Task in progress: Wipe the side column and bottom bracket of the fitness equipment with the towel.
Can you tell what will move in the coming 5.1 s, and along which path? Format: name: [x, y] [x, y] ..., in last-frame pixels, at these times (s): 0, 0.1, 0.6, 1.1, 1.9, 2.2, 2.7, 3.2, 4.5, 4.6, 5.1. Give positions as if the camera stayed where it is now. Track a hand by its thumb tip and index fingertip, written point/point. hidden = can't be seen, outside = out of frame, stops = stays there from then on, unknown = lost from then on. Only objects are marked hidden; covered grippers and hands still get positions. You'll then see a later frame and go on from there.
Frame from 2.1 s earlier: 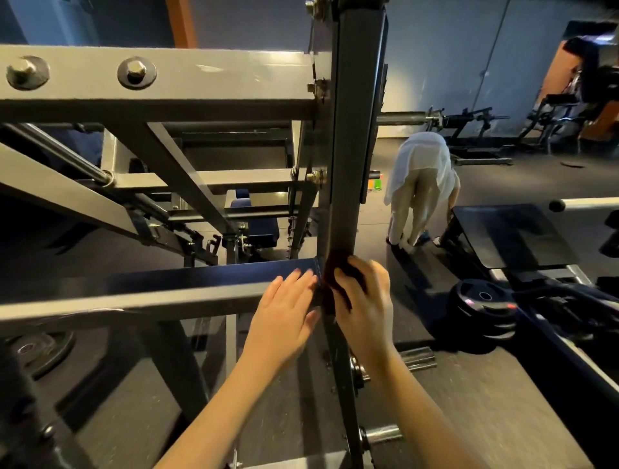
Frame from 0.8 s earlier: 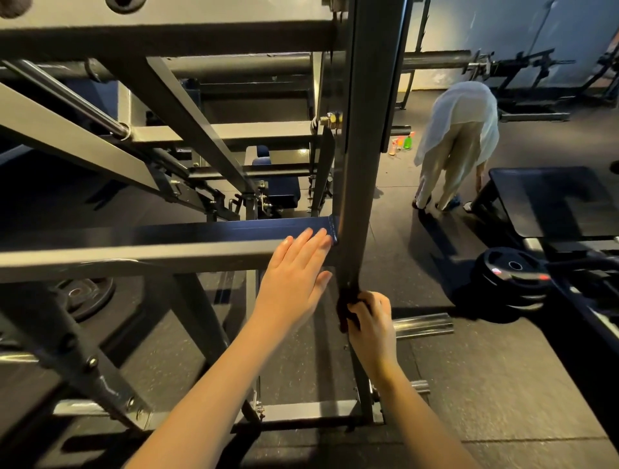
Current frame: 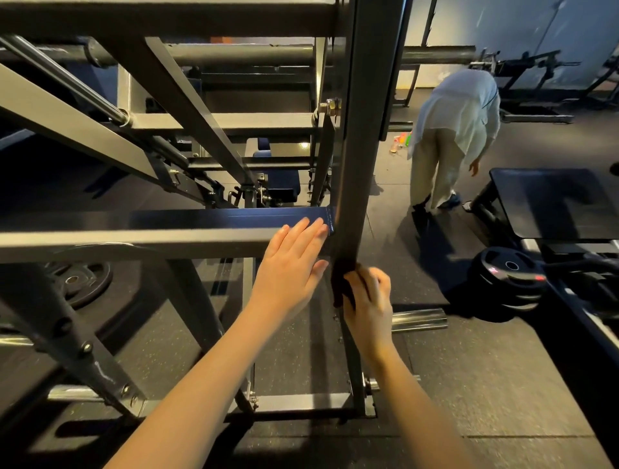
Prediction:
reddish-brown towel: [345, 283] [347, 307] [344, 301] [341, 284] [290, 256] [240, 248] [222, 247] [223, 254] [188, 250] [152, 250] [116, 249]
left hand: [324, 258]/[320, 230] [325, 259]/[320, 231] [325, 259]/[320, 233] [322, 252]/[324, 219] [205, 253]/[202, 223] [188, 254]/[187, 226] [188, 256]/[189, 228] [189, 259]/[190, 227] [73, 248]/[66, 219] [57, 246]/[58, 224] [50, 251]/[62, 227]
right hand: [344, 296]/[348, 274] [342, 324]/[346, 300] [338, 313]/[345, 292] [337, 289]/[342, 273] [294, 267]/[285, 243] [242, 264]/[223, 227] [225, 265]/[203, 224] [228, 267]/[216, 221] [186, 262]/[183, 224] [149, 263]/[149, 226] [116, 255]/[122, 220]

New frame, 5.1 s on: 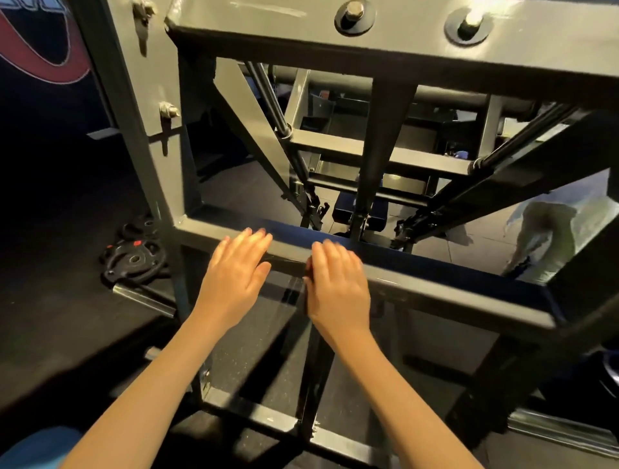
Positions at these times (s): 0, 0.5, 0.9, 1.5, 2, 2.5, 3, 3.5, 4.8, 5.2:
reddish-brown towel: [312, 270] [345, 280] [406, 292] [385, 289] [371, 277] [335, 280] [314, 274] [333, 278] [295, 278] [258, 262]
left hand: [266, 259]/[267, 235] [267, 259]/[268, 233] [267, 258]/[266, 232] [266, 256]/[266, 231] [267, 258]/[265, 232] [267, 259]/[267, 231] [269, 258]/[267, 232] [267, 258]/[268, 233] [222, 250]/[232, 225] [216, 250]/[231, 223]
right hand: [312, 276]/[323, 243] [342, 282]/[354, 253] [392, 305]/[397, 269] [376, 308]/[368, 292] [367, 293]/[362, 275] [335, 284]/[335, 257] [318, 275]/[319, 253] [336, 279]/[337, 257] [297, 275]/[304, 248] [260, 266]/[266, 239]

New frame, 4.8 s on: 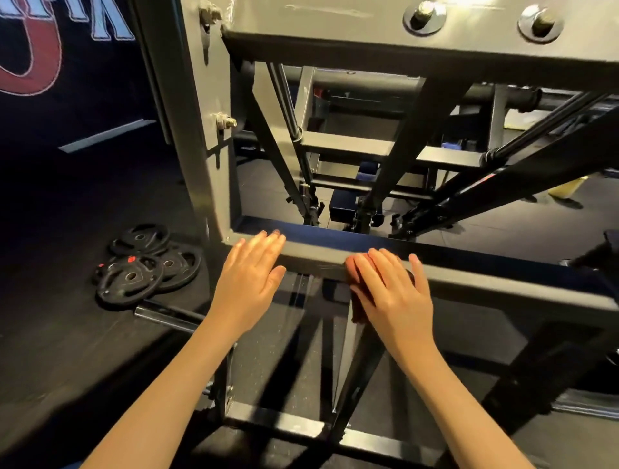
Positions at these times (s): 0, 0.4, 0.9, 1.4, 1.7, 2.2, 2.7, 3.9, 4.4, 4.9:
reddish-brown towel: [357, 284] [316, 271] [331, 274] [340, 277] [296, 264] [308, 271] [309, 271] [348, 275] [314, 269] [258, 249]
left hand: [282, 263]/[281, 235] [278, 263]/[282, 233] [279, 265]/[282, 232] [281, 265]/[283, 232] [282, 266]/[282, 234] [282, 264]/[280, 232] [283, 263]/[281, 232] [284, 260]/[283, 234] [267, 266]/[263, 235] [197, 223]/[205, 216]
right hand: [358, 281]/[364, 253] [319, 276]/[323, 247] [337, 284]/[333, 261] [343, 282]/[344, 264] [296, 265]/[298, 251] [308, 272]/[311, 256] [311, 274]/[311, 257] [342, 278]/[340, 257] [312, 275]/[317, 248] [252, 235]/[259, 216]

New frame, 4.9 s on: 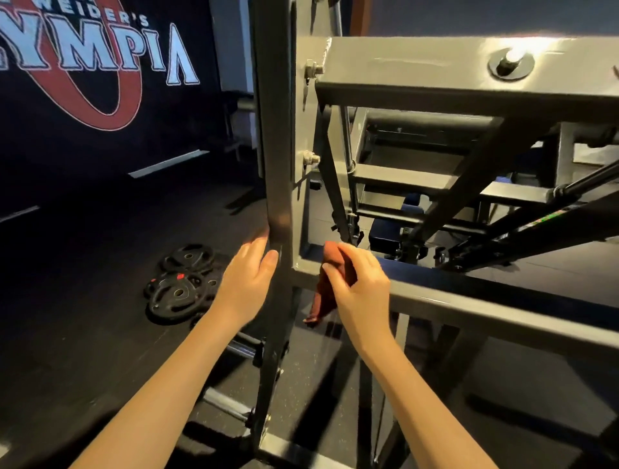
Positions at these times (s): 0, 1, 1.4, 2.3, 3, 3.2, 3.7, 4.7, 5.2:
reddish-brown towel: [329, 278] [282, 244] [281, 246] [278, 249] [279, 286] [286, 248] [286, 281] [306, 288] [308, 284]
left hand: [272, 249]/[277, 243] [256, 245]/[255, 245] [257, 250]/[263, 256] [256, 246]/[259, 246] [256, 242]/[259, 238] [257, 246]/[264, 252] [259, 249]/[272, 265] [264, 246]/[284, 260] [265, 247]/[277, 263]
right hand: [325, 263]/[331, 245] [279, 248]/[289, 227] [279, 246]/[292, 233] [279, 243]/[287, 231] [279, 286]/[287, 274] [290, 244]/[299, 233] [293, 265]/[305, 254] [304, 253]/[303, 254] [309, 247]/[315, 241]

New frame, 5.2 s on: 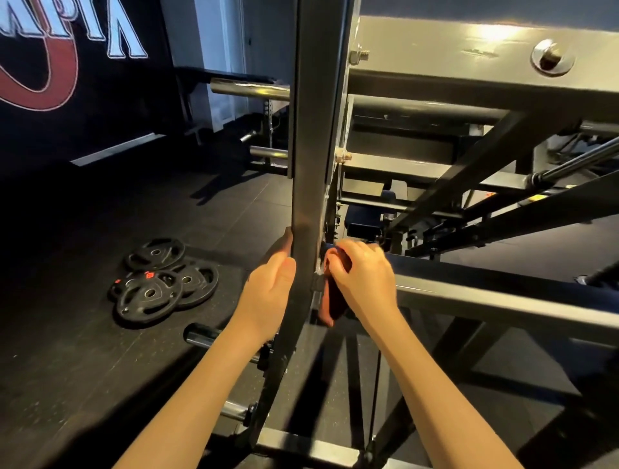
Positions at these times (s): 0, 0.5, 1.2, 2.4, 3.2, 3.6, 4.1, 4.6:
reddish-brown towel: [332, 287] [347, 286] [475, 70] [518, 28] [478, 27] [454, 13] [461, 34] [470, 42]
left hand: [293, 254]/[306, 270] [300, 246]/[297, 227] [470, 74]/[471, 17] [527, 13]/outside [501, 24]/outside [465, 6]/outside [467, 46]/[451, 10] [475, 55]/[458, 12]
right hand: [331, 248]/[333, 240] [333, 308]/[312, 296] [497, 29]/[492, 28] [545, 50]/[540, 19] [546, 51]/[547, 18] [543, 52]/[549, 17] [548, 50]/[548, 19] [545, 52]/[545, 26]

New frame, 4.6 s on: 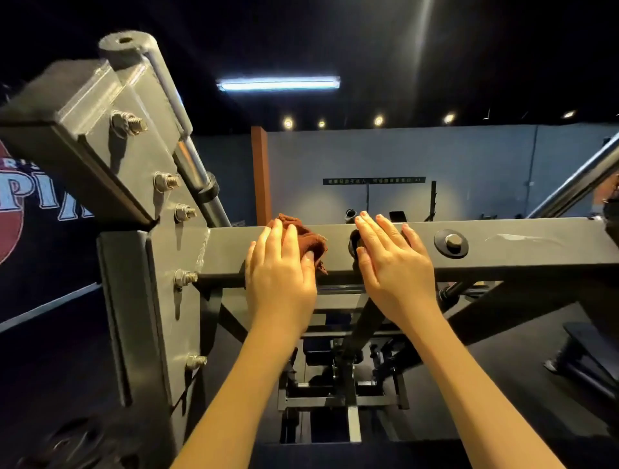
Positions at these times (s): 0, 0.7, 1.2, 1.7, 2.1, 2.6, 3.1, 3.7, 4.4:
reddish-brown towel: [302, 240] [302, 240] [325, 242] [311, 248] [335, 238] [410, 262] [492, 244] [485, 245] [542, 235]
left hand: [307, 250]/[288, 220] [309, 252]/[294, 222] [323, 246]/[314, 211] [290, 249]/[284, 218] [290, 247]/[287, 217] [326, 248]/[326, 225] [461, 246]/[455, 209] stops
right hand: [359, 243]/[359, 220] [359, 244]/[362, 217] [360, 240]/[359, 211] [300, 246]/[321, 218] [338, 235]/[340, 207] [419, 254]/[425, 226] [488, 228]/[486, 210] [482, 225]/[476, 212] [541, 228]/[537, 212]

